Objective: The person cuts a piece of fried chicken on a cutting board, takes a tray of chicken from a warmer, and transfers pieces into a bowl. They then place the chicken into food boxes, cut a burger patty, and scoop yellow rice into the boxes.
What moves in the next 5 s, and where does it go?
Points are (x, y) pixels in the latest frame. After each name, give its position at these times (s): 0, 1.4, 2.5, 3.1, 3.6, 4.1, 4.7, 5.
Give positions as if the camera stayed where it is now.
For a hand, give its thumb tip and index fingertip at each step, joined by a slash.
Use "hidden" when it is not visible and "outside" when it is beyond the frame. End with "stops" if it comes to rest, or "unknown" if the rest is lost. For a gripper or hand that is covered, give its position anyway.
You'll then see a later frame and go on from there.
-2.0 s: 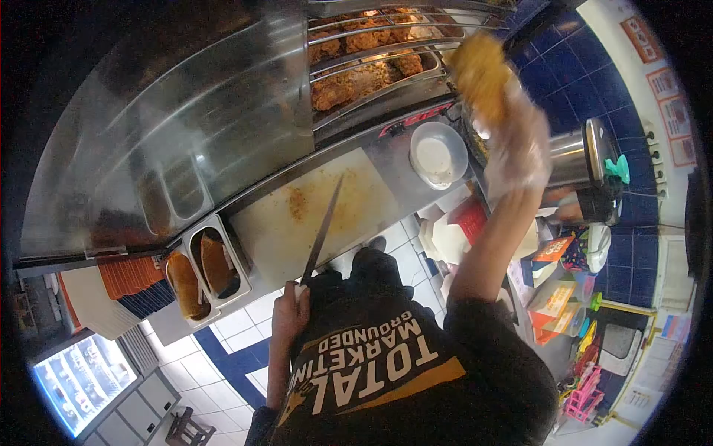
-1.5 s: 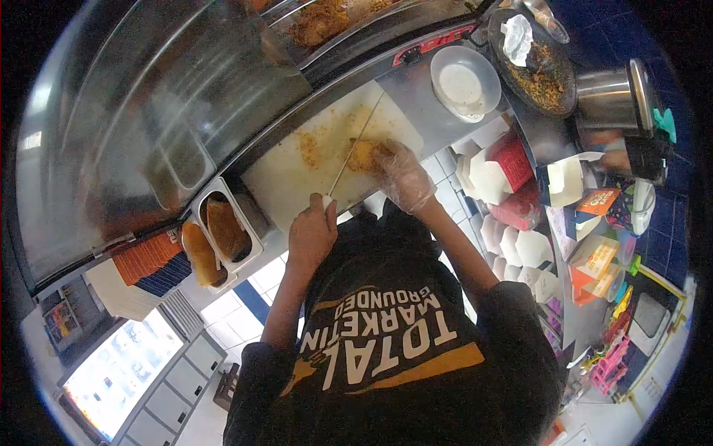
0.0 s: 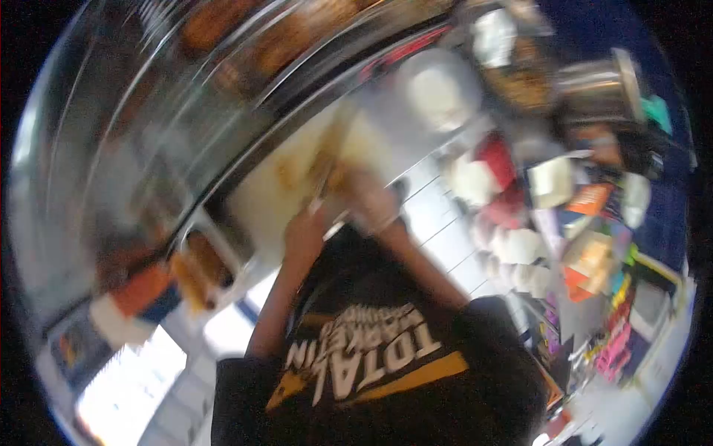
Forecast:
fried chicken fillet: (338, 176) (335, 171) (314, 158) (311, 151) (498, 185) (586, 209) hidden hidden
white-handled knife: (325, 173) (338, 163) (288, 221) (289, 222) (307, 207) (358, 195) (327, 173) (325, 181)
left hand: (321, 218)/(317, 207) (331, 208)/(317, 205) (303, 255)/(288, 246) (305, 262)/(291, 252) (318, 263)/(300, 257) (374, 244)/(353, 239) (317, 208)/(300, 197) (142, 304)/(129, 301)
right hand: (345, 199)/(341, 181) (348, 189)/(353, 166) (310, 182)/(308, 165) (309, 162)/(311, 146) (519, 171)/(502, 159) (593, 214)/(594, 213) (521, 155)/(518, 141) unknown

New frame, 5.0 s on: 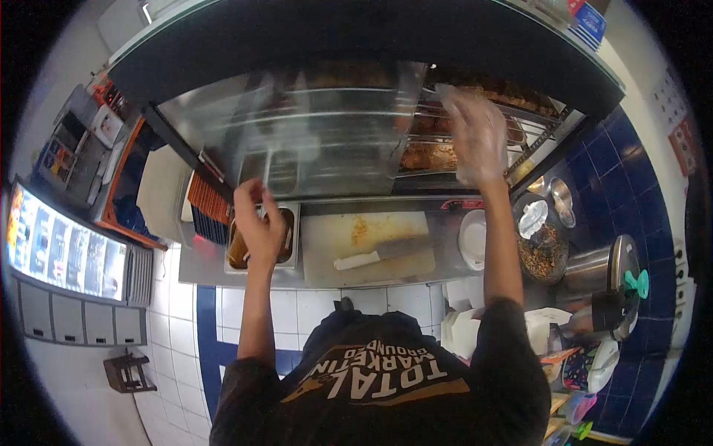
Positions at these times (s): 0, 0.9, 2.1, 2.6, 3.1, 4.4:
sliding glass warmer door: (295, 134) (305, 147) (384, 131) (469, 122) (471, 140) (471, 140)
steel tray of golden chicken chunks: hidden hidden (190, 102) (190, 102) (203, 103) (156, 306)
steel tray of small browned chicken bits: hidden hidden hidden (286, 82) (323, 81) (277, 114)
left hand: (267, 194)/(261, 183) (234, 169)/(213, 156) (292, 149)/(266, 138) (385, 182)/(368, 147) (208, 97)/(213, 105) (150, 365)/(149, 358)
right hand: (455, 108)/(454, 97) (439, 160)/(439, 157) (329, 193)/(323, 180) (288, 128)/(288, 109) (340, 75)/(340, 83) (284, 130)/(288, 139)

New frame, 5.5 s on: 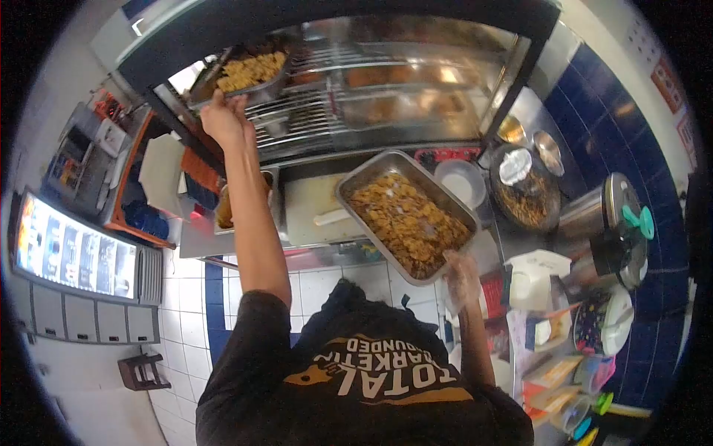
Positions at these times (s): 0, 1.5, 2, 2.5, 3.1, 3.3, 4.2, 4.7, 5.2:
steel tray of small browned chicken bits: (408, 216) (364, 202) stops
portion of fried chicken bits: hidden hidden (358, 202) (454, 180) (453, 187) stops
left hand: (219, 92)/(219, 99) (355, 242)/(365, 248) (359, 242)/(368, 247) (357, 235)/(366, 239) (350, 237)/(359, 238) (351, 239)/(360, 241) (354, 247)/(360, 250) (358, 246)/(365, 252) (348, 247)/(356, 250)
right hand: (447, 267)/(452, 251) (360, 188)/(356, 182) (357, 190)/(357, 185) (431, 171)/(435, 163) (345, 183)/(338, 178) (336, 190)/(330, 182) (342, 184)/(345, 183) (450, 172)/(457, 171) (357, 211)/(353, 204)

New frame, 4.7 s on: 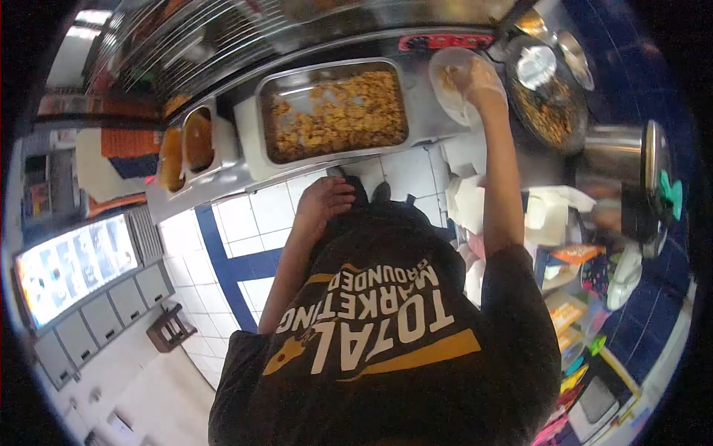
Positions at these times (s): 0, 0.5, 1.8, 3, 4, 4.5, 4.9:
translucent plastic bowl: (461, 81) (461, 81) (461, 81) (461, 81) (521, 153) (572, 366) (578, 354)
portion of fried chicken bits: (450, 78) (450, 78) (450, 78) (450, 78) (500, 141) (566, 357) (573, 340)
left hand: (328, 178)/(341, 181) (314, 183)/(327, 182) (326, 177)/(339, 178) (348, 167)/(358, 172) (491, 146)/(490, 142) (548, 292)/(540, 294) (546, 283)/(538, 287)
right hand: (451, 67)/(460, 64) (320, 131)/(313, 121) (472, 70)/(477, 59) (511, 79)/(512, 74) (531, 193)/(526, 189) (556, 378)/(552, 371) (567, 361)/(563, 362)

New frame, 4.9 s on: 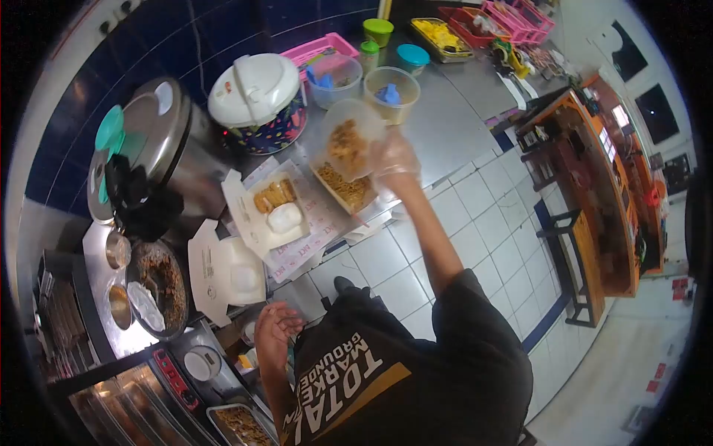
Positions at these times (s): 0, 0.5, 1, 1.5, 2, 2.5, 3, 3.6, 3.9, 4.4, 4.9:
steel tray of small browned chicken bits: (241, 426) (241, 426) (241, 426) (241, 426) (241, 426) (245, 428) (243, 428) (252, 433) (261, 437) (278, 419) (281, 419)
translucent plastic bowl: (354, 139) (350, 163) (335, 154) (194, 347) (194, 347) (193, 371) stops
portion of fried chicken bits: (348, 145) (343, 163) hidden hidden hidden hidden hidden hidden hidden hidden hidden
portion of fried chicken bits: hidden hidden hidden hidden hidden hidden hidden hidden hidden (226, 421) (198, 382)
left hand: (270, 310)/(282, 305) (286, 290)/(298, 287) (276, 300)/(287, 295) (252, 386)/(256, 375) (270, 439)/(270, 429) (261, 435)/(263, 426) (259, 433)/(258, 424) (269, 429)/(271, 429) (281, 443)/(282, 435) (300, 426)/(301, 415) (304, 425)/(306, 416)
right hand: (378, 142)/(384, 142) (376, 154)/(380, 145) (370, 161)/(371, 141) (198, 323)/(193, 326) (200, 345)/(203, 338) (195, 394)/(190, 390) (240, 430)/(236, 430) outside outside (233, 427)/(227, 425) (263, 433)/(262, 436)

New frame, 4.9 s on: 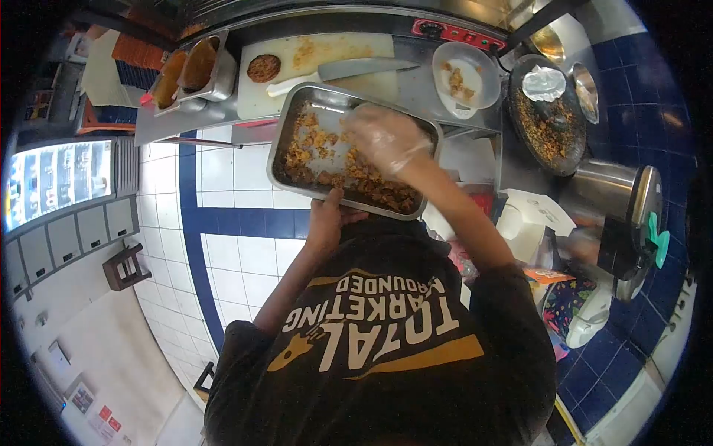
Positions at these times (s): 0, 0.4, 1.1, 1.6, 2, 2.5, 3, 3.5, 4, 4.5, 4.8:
steel tray of small browned chicken bits: (354, 151) (359, 152) (370, 155) (364, 152) stops
right hand: (364, 129)/(356, 118) (335, 154)/(329, 149) (418, 96)/(419, 92) (411, 133)/(406, 127) (422, 113)/(427, 105) (400, 168)/(398, 159) (400, 179)/(402, 160) (431, 138)/(422, 127) (516, 82)/(522, 74) (552, 127)/(550, 118) (547, 129)/(547, 121)

